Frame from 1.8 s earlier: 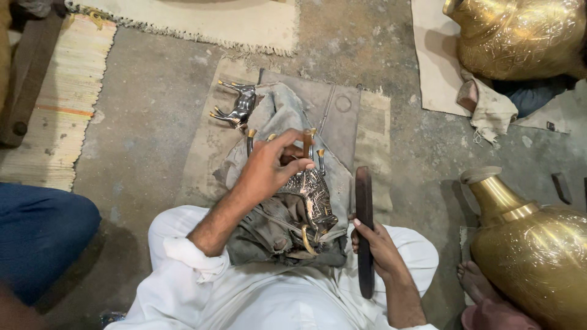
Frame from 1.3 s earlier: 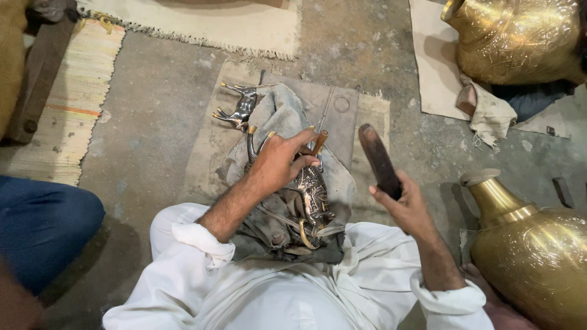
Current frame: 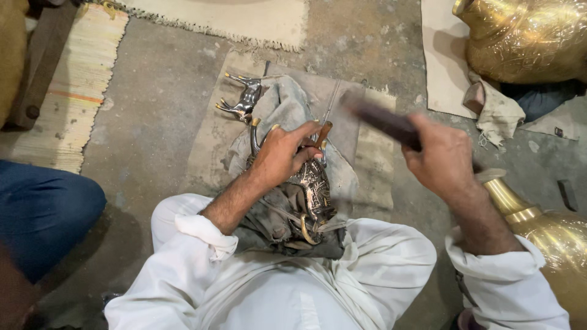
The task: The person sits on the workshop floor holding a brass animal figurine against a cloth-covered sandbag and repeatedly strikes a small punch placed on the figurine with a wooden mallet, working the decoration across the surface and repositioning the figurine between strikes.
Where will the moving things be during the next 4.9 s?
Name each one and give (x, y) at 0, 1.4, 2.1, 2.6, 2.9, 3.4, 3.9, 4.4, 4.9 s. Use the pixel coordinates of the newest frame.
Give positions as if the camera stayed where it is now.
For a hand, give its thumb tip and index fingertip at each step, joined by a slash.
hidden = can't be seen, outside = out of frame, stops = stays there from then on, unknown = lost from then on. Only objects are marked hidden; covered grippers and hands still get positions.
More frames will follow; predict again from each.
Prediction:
dark wooden mallet: (408, 131) (421, 146) (410, 156) (407, 159) (407, 157) (417, 156) (416, 163) (414, 155) (411, 158)
small brown metal punch: (321, 138) (330, 147) (327, 151) (328, 153) (327, 154) (328, 155) (323, 148) (324, 158) (325, 157)
left hand: (320, 152)/(322, 127) (326, 161)/(327, 144) (323, 165)/(326, 144) (324, 168)/(326, 148) (324, 168)/(324, 150) (324, 169)/(327, 150) (323, 163)/(323, 145) (321, 172)/(321, 151) (322, 170)/(322, 152)
right hand: (403, 142)/(411, 122) (408, 151)/(413, 137) (400, 166)/(407, 152) (406, 164)/(407, 147) (406, 159)/(412, 147) (407, 160)/(414, 146) (411, 171)/(407, 149) (405, 155)/(416, 146) (407, 158)/(409, 146)

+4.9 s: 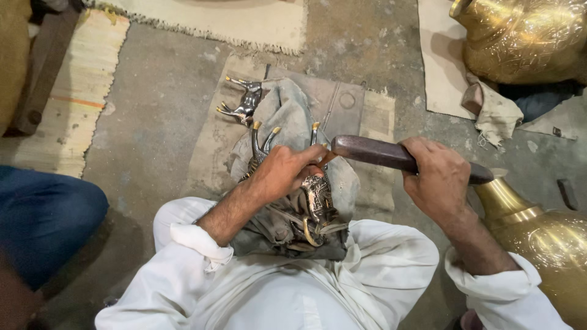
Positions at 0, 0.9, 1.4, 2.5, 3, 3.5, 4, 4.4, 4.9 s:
dark wooden mallet: (411, 159) (409, 168) (413, 162) (415, 164) (410, 170) (410, 168) (413, 168) (425, 163) (397, 178)
small brown metal punch: (326, 159) (322, 154) (328, 162) (328, 164) (324, 168) (327, 168) (326, 170) (328, 170) (310, 160)
right hand: (407, 159)/(409, 147) (402, 176)/(401, 159) (408, 163)/(409, 149) (411, 163)/(411, 151) (403, 178)/(405, 160) (405, 170)/(406, 154) (405, 165)/(412, 151) (411, 168)/(421, 157) (392, 189)/(395, 173)

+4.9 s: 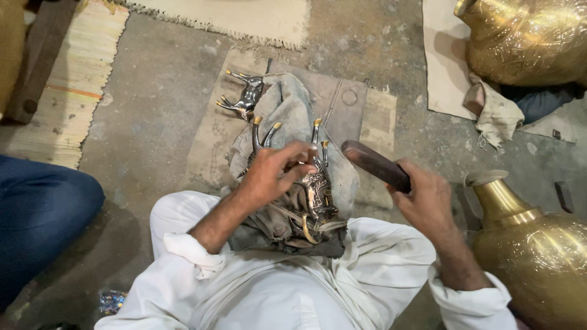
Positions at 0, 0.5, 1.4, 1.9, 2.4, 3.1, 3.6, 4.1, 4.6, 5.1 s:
dark wooden mallet: (396, 177) (350, 229) (348, 231) (349, 233) (351, 229) (351, 228) (348, 225) (364, 217) (376, 178) (396, 155)
small brown metal punch: (309, 157) hidden hidden hidden hidden hidden (187, 158) (292, 140) (317, 152) (317, 156)
large engraved brass animal figurine: (309, 182) (293, 172) (295, 174) (295, 176) (296, 172) (294, 170) (295, 169) (313, 188) stops
left hand: (313, 170)/(312, 151) (230, 187)/(235, 169) (254, 166)/(260, 167) (256, 142)/(262, 144) (260, 146)/(264, 143) (252, 152)/(255, 146) (194, 160)/(190, 152) (300, 159)/(297, 140) (320, 163)/(315, 140) (315, 166)/(314, 149)
right hand: (391, 187)/(394, 171) (340, 219)/(339, 227) (338, 221)/(337, 230) (337, 223)/(339, 232) (340, 219)/(340, 227) (340, 219)/(340, 224) (336, 216)/(335, 223) (355, 215)/(345, 207) (360, 191)/(362, 178) (394, 164)/(395, 143)

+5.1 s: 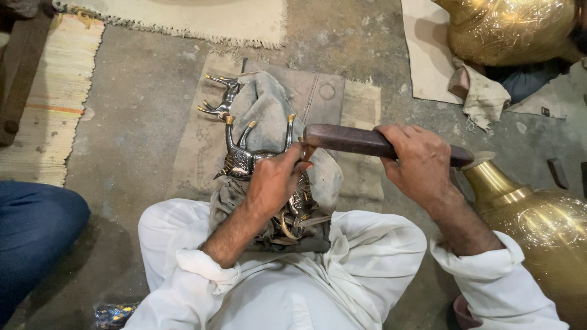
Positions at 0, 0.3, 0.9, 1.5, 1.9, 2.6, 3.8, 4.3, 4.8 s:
dark wooden mallet: (385, 146) (385, 133) (390, 130) (399, 115) (392, 132) (395, 139) (397, 155) stops
small brown metal punch: (307, 154) (303, 152) (306, 149) (310, 147) (312, 149) (315, 150) (323, 153) stops
left hand: (306, 164)/(303, 147) (306, 163)/(302, 142) (307, 159)/(300, 144) (310, 162)/(308, 139) (313, 162)/(310, 142) (313, 164)/(311, 149) (317, 167)/(319, 148) stops
right hand: (384, 155)/(382, 134) (375, 139)/(382, 122) (389, 136)/(383, 121) (389, 125)/(399, 112) (390, 139)/(390, 123) (394, 144)/(391, 130) (395, 160)/(394, 143) (393, 162)/(397, 147) (389, 164)/(401, 147)

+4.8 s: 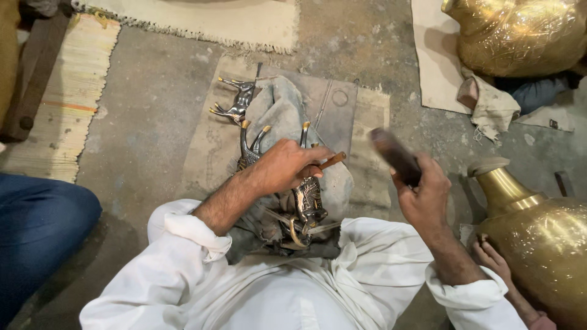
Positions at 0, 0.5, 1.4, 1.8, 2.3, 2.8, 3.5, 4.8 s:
dark wooden mallet: (404, 165) (406, 164) (402, 177) (394, 186) (402, 190) (429, 193) (426, 197) (371, 161)
small brown metal punch: (330, 162) (328, 163) (330, 167) (330, 170) (331, 173) (333, 174) (334, 178) (284, 140)
left hand: (320, 175)/(328, 157) (322, 175)/(328, 157) (320, 181)/(332, 162) (317, 178)/(330, 166) (313, 183)/(335, 166) (319, 184)/(340, 169) (318, 186)/(338, 174) (298, 151)/(276, 138)
right hand: (395, 172)/(408, 155) (401, 173)/(411, 156) (396, 183)/(407, 169) (393, 191)/(397, 179) (397, 195)/(407, 180) (405, 189)/(416, 186) (399, 197)/(413, 193) (357, 178)/(359, 158)

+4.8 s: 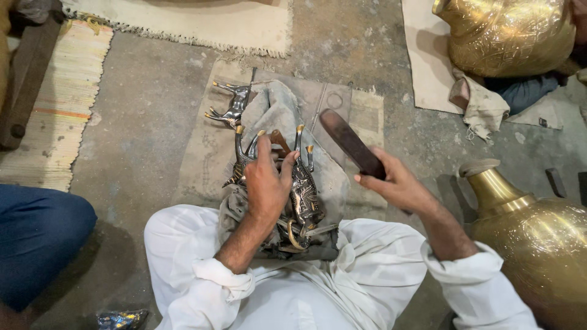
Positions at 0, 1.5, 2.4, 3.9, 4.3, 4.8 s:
dark wooden mallet: (367, 162) (357, 72) (374, 98) (380, 105) (373, 103) (367, 97)
small brown metal punch: (281, 143) (286, 142) (287, 143) (289, 153) stops
left hand: (295, 153)/(272, 141) (297, 151)/(278, 138) (297, 154)/(281, 142) (301, 157)/(287, 150) (301, 161)/(288, 153) (301, 163)/(287, 156)
right hand: (354, 179)/(355, 159) (357, 81)/(342, 59) (369, 100)/(356, 94) (375, 109)/(359, 99) (372, 111)/(359, 94) (367, 105)/(357, 88)

